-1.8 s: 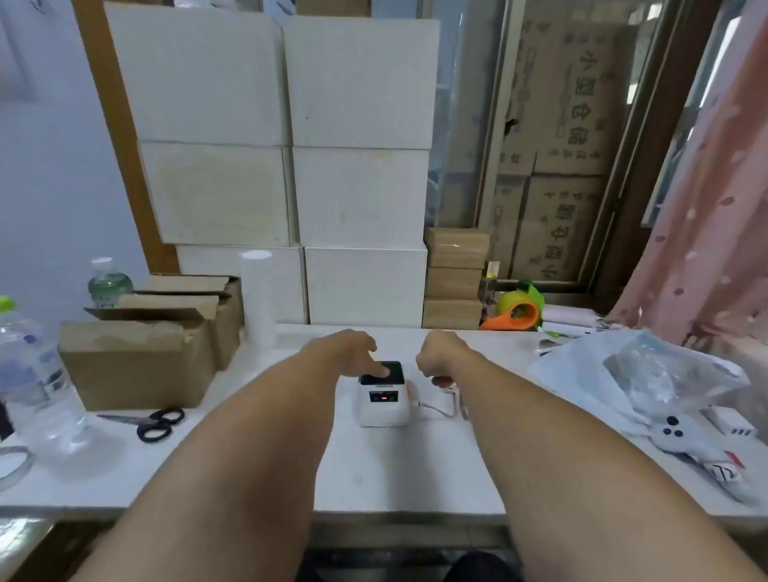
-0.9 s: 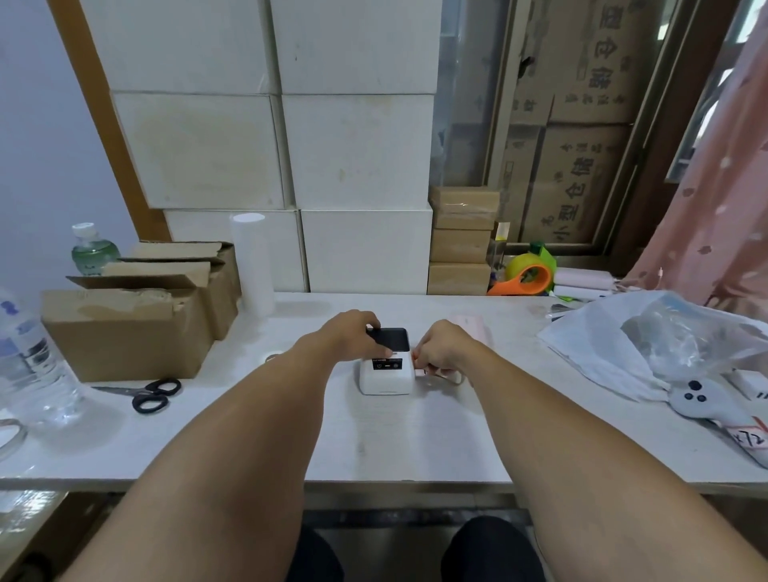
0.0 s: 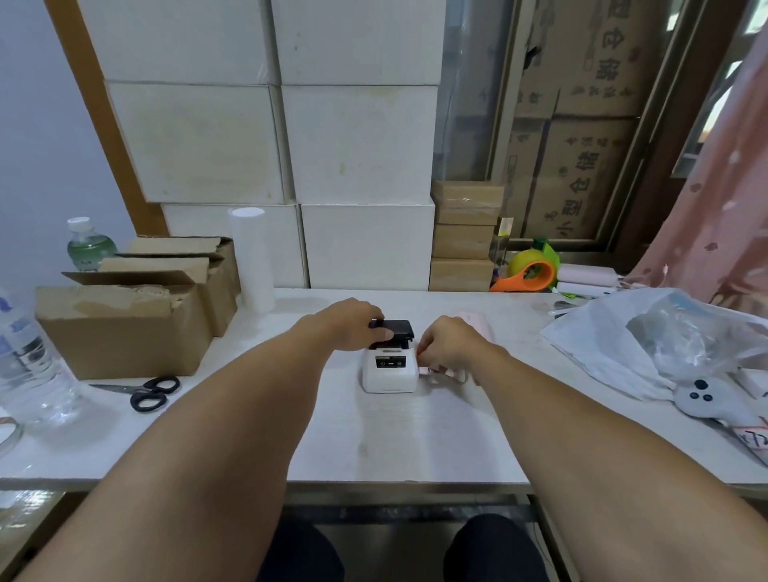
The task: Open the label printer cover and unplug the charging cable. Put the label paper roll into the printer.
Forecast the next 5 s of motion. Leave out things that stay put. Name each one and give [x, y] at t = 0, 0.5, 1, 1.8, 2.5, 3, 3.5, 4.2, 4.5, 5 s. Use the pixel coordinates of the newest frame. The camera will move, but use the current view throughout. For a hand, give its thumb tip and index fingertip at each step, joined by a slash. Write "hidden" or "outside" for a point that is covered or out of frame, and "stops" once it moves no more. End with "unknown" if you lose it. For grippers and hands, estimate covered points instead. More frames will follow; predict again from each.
small empty roll core: hidden hidden hidden [383, 319] [497, 316] hidden hidden hidden [515, 345] [515, 345]
left hand: [388, 330]/[376, 329] [386, 297]/[368, 321] [382, 292]/[365, 319] [381, 292]/[365, 320] [381, 292]/[365, 317] [381, 291]/[366, 317] [382, 283]/[358, 317] [291, 352]/[268, 343] [280, 371]/[271, 349] [290, 367]/[271, 352]
right hand: [425, 362]/[419, 366] [407, 340]/[400, 344] [401, 346]/[378, 352] [390, 329]/[379, 317] [493, 320]/[503, 313] [511, 343]/[522, 341] [506, 326]/[527, 317] [413, 306]/[420, 302] [375, 317]/[381, 311] [373, 321]/[381, 316]

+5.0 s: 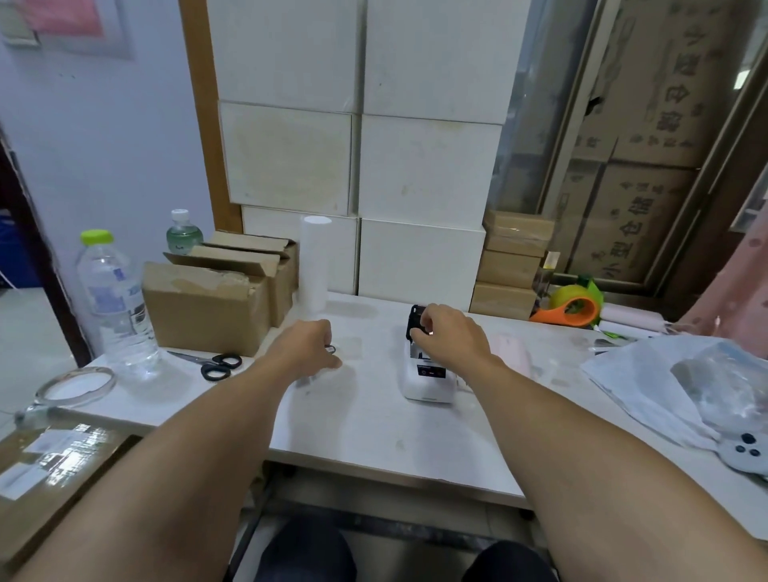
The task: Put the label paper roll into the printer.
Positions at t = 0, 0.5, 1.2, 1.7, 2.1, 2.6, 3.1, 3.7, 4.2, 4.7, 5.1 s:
white label paper roll: [329, 354] [333, 361] [339, 358] [397, 333] [417, 331] [438, 321] [433, 300] [423, 288] [429, 316] [424, 303] [427, 295]
left hand: [340, 361]/[324, 345] [343, 359]/[331, 345] [349, 353]/[331, 338] [409, 324]/[385, 306] [424, 322]/[409, 310] [425, 345]/[430, 317] [434, 317]/[428, 299] [425, 307]/[420, 292] [428, 335]/[417, 313] [440, 314]/[411, 302] [436, 311]/[412, 297]
right hand: [420, 329]/[427, 326] [407, 338]/[415, 332] [394, 340]/[404, 332] [399, 351]/[399, 307] [425, 341]/[422, 314] [434, 339]/[452, 327] [439, 329]/[450, 303] [470, 315]/[460, 310] [451, 301]/[457, 292] [431, 299]/[426, 295] [426, 304]/[435, 293]

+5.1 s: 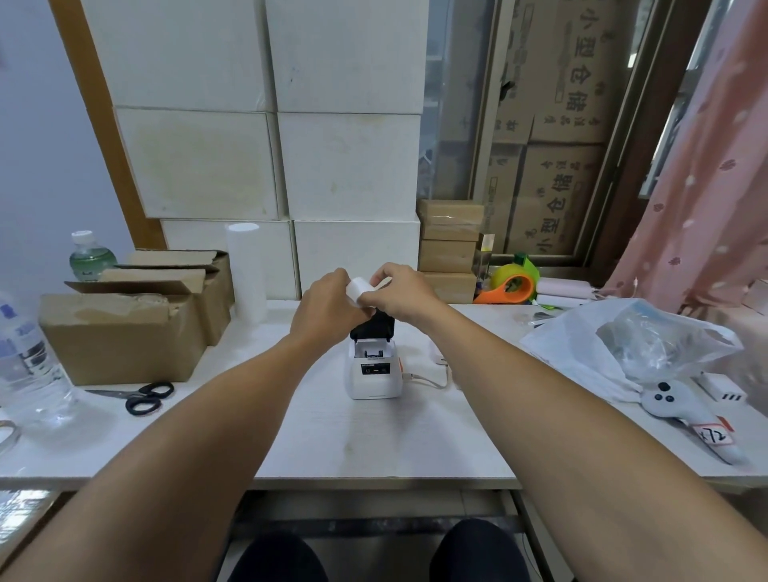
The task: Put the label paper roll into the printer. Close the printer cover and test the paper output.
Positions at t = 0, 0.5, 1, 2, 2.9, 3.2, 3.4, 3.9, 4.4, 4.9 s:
white label paper roll: [361, 293] [375, 314] [382, 325] [375, 337] [373, 350] stops
left hand: [372, 308]/[347, 297] [385, 329]/[359, 311] [380, 343]/[360, 324] [360, 355]/[351, 357] [363, 354]/[354, 359] [362, 355]/[351, 361] [365, 355]/[350, 363] [361, 361]/[363, 305] [376, 388]/[361, 304] [377, 387]/[368, 332]
right hand: [359, 302]/[369, 290] [375, 328]/[380, 313] [383, 342]/[388, 331] [384, 354]/[382, 338] [370, 361]/[390, 363] [381, 350]/[385, 358] [382, 352]/[373, 349] [382, 353]/[374, 350] [383, 353]/[379, 347] [384, 357]/[406, 329]

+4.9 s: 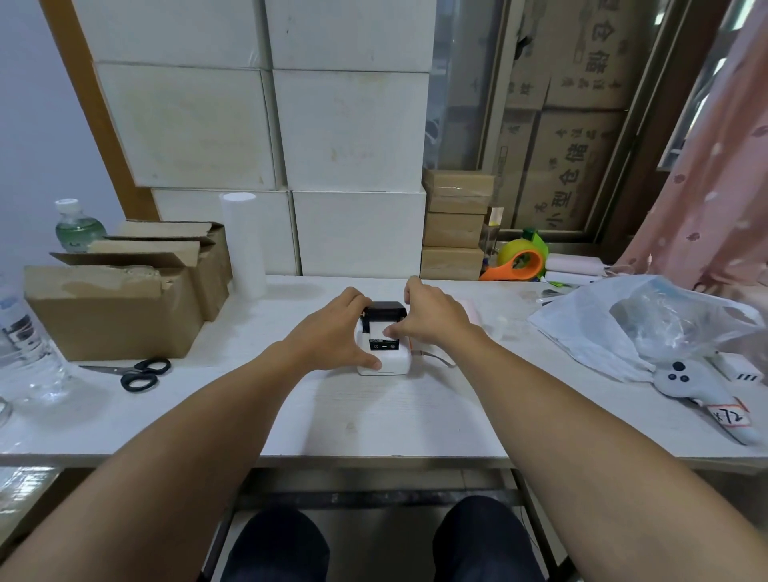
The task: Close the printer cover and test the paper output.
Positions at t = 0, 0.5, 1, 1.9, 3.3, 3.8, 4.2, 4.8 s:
left hand: [381, 364]/[372, 308] [381, 359]/[369, 322] [383, 359]/[371, 325] [382, 358]/[370, 328] [378, 342]/[369, 308] [380, 353]/[360, 317] [383, 357]/[364, 324] [385, 357]/[365, 326]
right hand: [388, 334]/[411, 305] [388, 328]/[391, 314] [390, 330]/[392, 317] [402, 319]/[393, 319] [410, 332]/[408, 333] [413, 335]/[407, 339] [394, 337]/[408, 341] [395, 338]/[410, 341]

